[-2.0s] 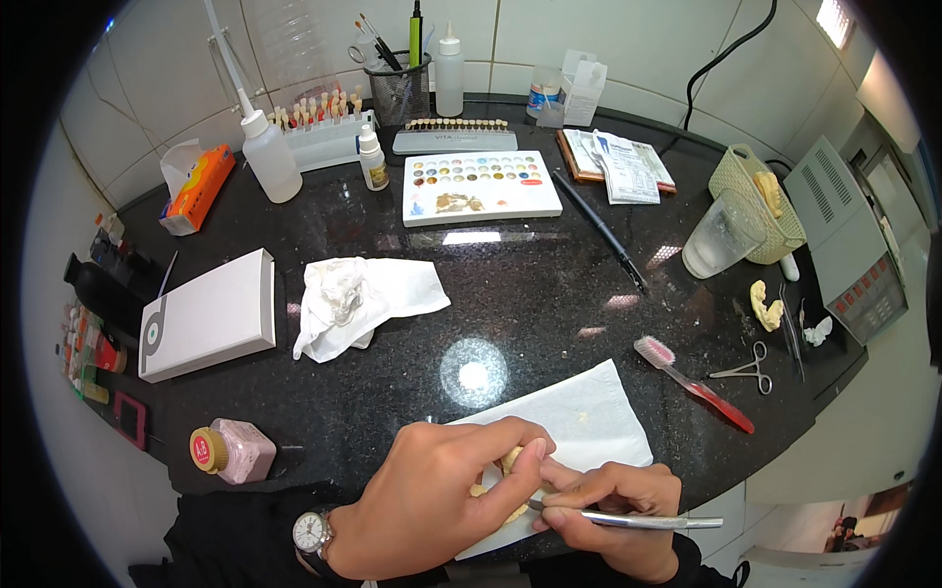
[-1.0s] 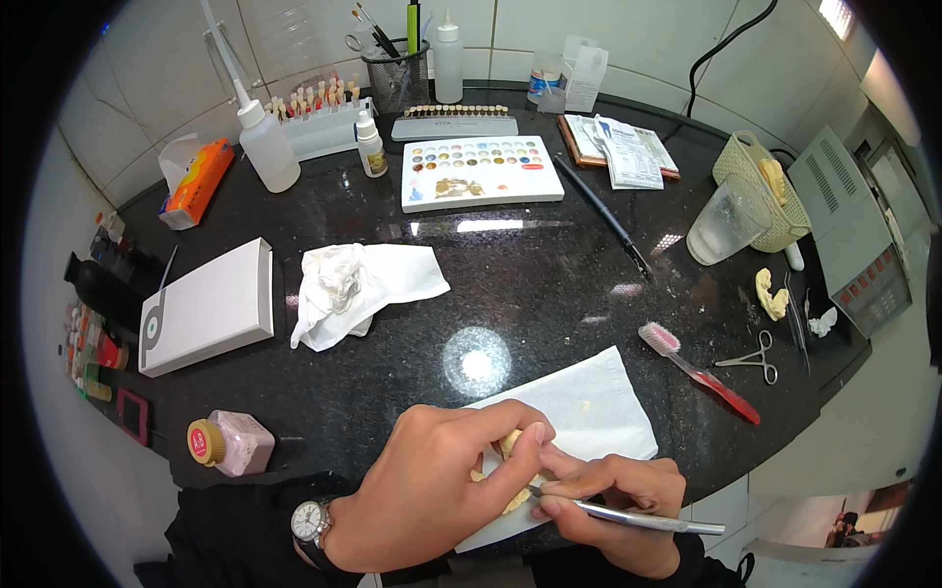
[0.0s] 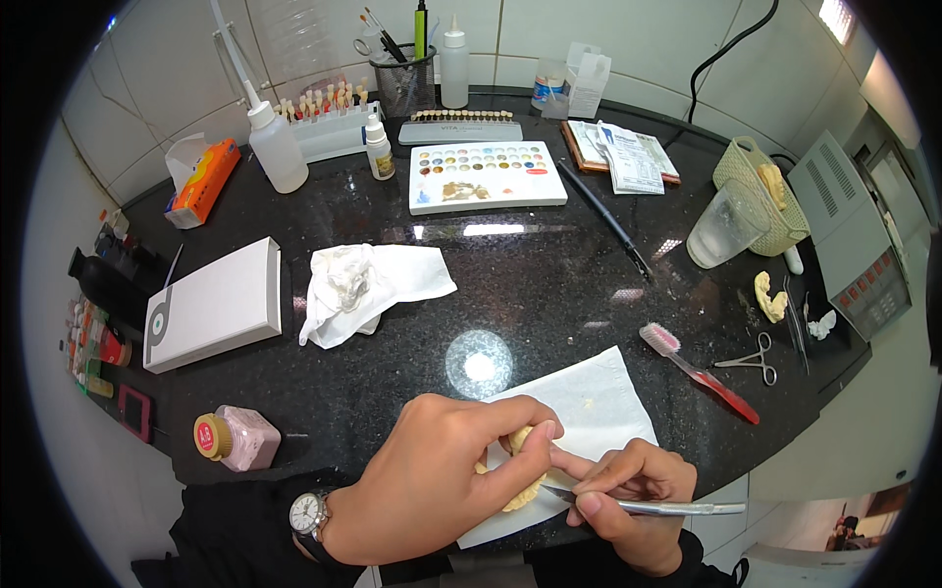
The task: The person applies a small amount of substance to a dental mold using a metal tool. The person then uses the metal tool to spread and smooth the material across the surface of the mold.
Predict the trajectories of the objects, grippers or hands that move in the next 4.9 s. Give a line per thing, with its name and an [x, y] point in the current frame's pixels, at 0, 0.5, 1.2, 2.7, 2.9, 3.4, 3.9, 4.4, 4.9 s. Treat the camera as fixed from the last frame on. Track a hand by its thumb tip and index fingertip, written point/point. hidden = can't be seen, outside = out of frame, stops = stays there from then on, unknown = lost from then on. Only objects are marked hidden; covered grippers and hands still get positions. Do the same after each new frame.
metal carving knife: [643, 507] [642, 509] [645, 506] [642, 513] [641, 523] [627, 554] [649, 536] [684, 513] [706, 487]
left hand: [549, 438]/[547, 434] [545, 436]/[544, 437] [549, 433]/[545, 436] [555, 435]/[554, 444] [552, 445]/[549, 448] [544, 451]/[545, 450] [550, 456]/[551, 455] [544, 443]/[549, 450] [556, 459]/[569, 429]
right hand: [584, 486]/[598, 489] [581, 484]/[593, 489] [591, 484]/[604, 486] [579, 507]/[587, 491] [576, 517]/[580, 508] [563, 533]/[552, 506] [570, 531]/[574, 518] [611, 510]/[617, 489] [649, 457]/[662, 438]

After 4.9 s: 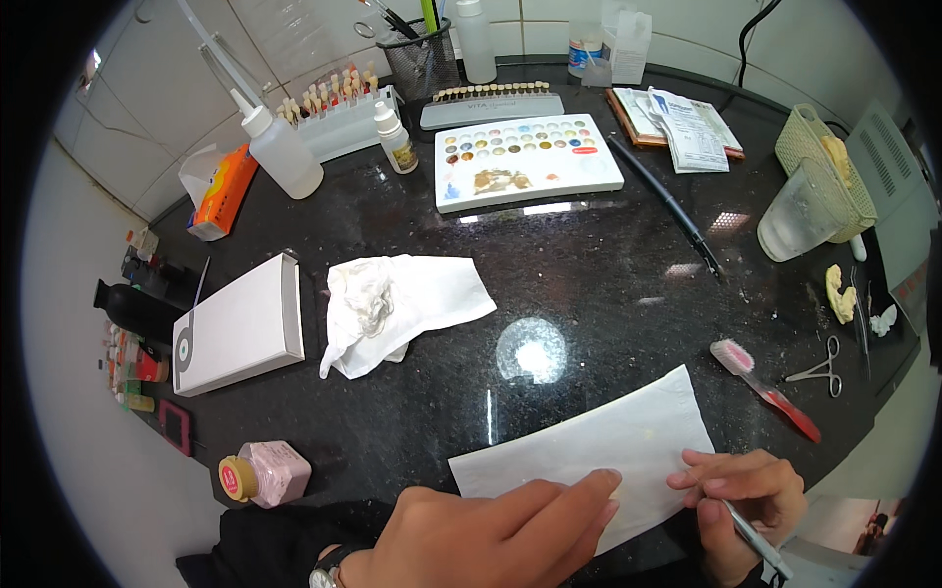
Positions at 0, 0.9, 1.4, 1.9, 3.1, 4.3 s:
yellow dental mold: [562, 510] [564, 480] [582, 486] [551, 484] [569, 389] [582, 346]
metal carving knife: [754, 535] [727, 548] [733, 567] [759, 429] [707, 412] [709, 381]
red toothbrush with pink bristles: [768, 392] [643, 498] [656, 521] [734, 371] hidden [801, 431]
left hand: [599, 511]/[615, 481] [576, 450]/[577, 426] [590, 466]/[594, 437] [570, 421]/[593, 448] [522, 337]/[588, 351] [545, 364]/[552, 304]
right hand: [700, 498]/[716, 476] [706, 511]/[695, 499] [699, 543]/[700, 521] [753, 397]/[760, 379] [626, 402]/[630, 368] [638, 365]/[642, 312]

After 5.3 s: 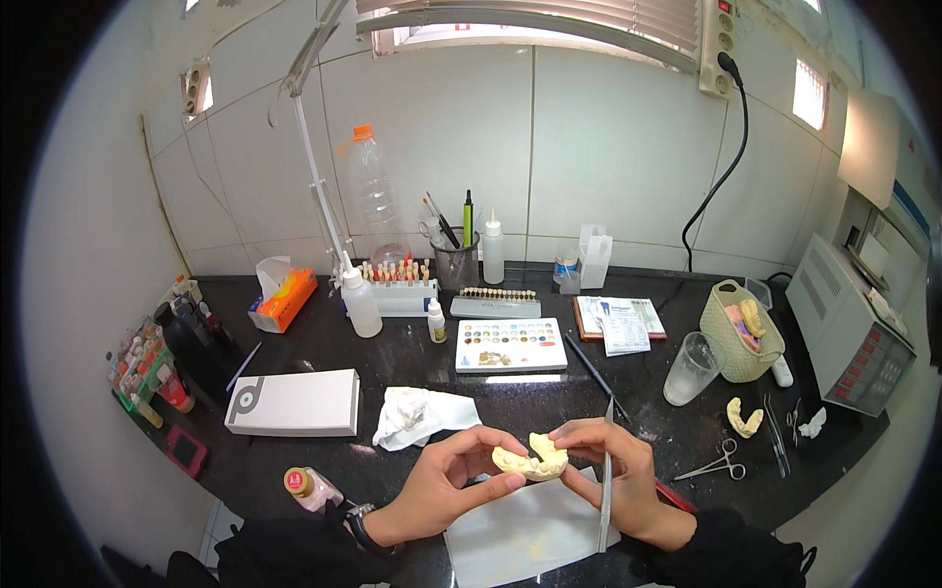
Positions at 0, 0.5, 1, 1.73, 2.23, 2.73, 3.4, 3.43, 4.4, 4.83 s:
yellow dental mold: [531, 462] [527, 464] [530, 473] [515, 488] [517, 490] [512, 492] [509, 497] stops
metal carving knife: [608, 478] [604, 480] [658, 457] [634, 497] [631, 502] [628, 506] [626, 512] stops
left hand: [518, 485]/[523, 452] [515, 487]/[518, 458] [517, 496]/[523, 465] [512, 508]/[519, 482] [512, 511]/[518, 485] [510, 514]/[516, 487] [511, 519]/[515, 491] stops
right hand: [560, 469]/[561, 439] [557, 472]/[560, 443] [661, 440]/[614, 434] [571, 509]/[568, 497] [564, 515]/[567, 505] [566, 515]/[561, 503] [566, 521]/[561, 508] [566, 521]/[561, 508] [569, 528]/[562, 519] [569, 525]/[562, 516]

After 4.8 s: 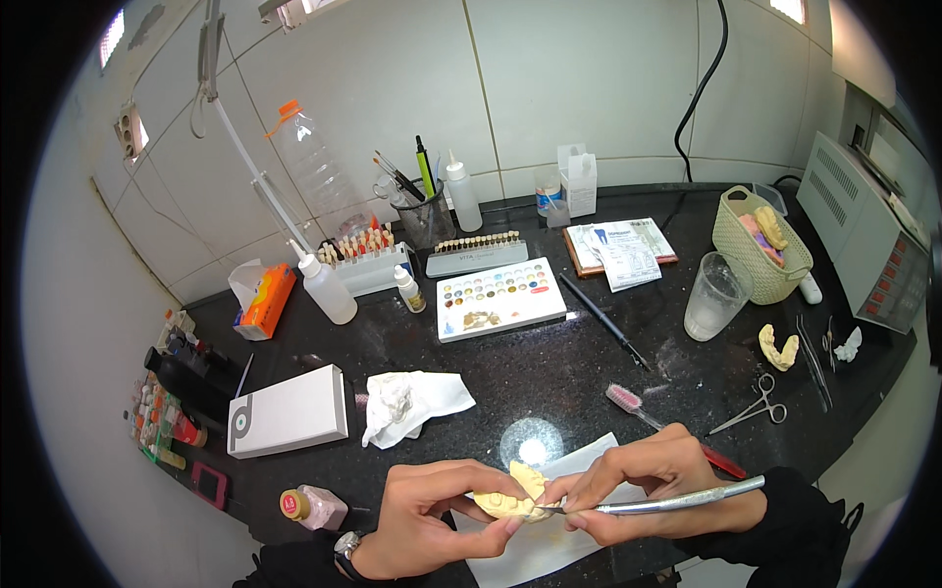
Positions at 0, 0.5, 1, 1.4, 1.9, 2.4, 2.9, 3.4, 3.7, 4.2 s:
metal carving knife: [656, 504] [653, 502] [653, 502] [659, 493] [657, 498] [650, 515] [651, 518] [650, 521] stops

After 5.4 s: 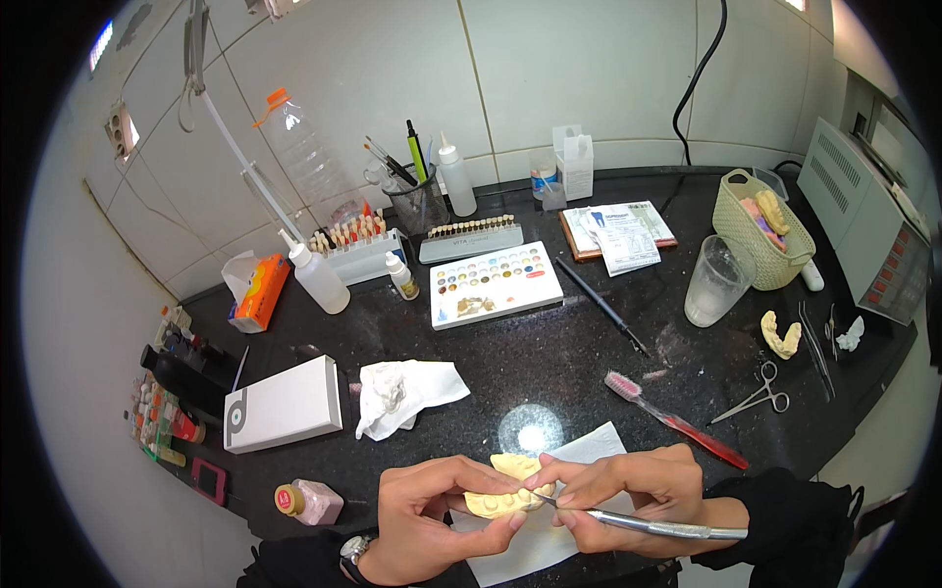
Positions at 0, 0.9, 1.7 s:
yellow dental mold: [509, 491] [508, 488] [537, 493]
metal carving knife: [642, 525] [638, 524] [729, 478]
left hand: [520, 515]/[507, 490] [514, 513]/[498, 487] [530, 513]/[538, 486]
right hand: [563, 516]/[561, 504] [564, 512]/[568, 503] [688, 449]/[684, 430]

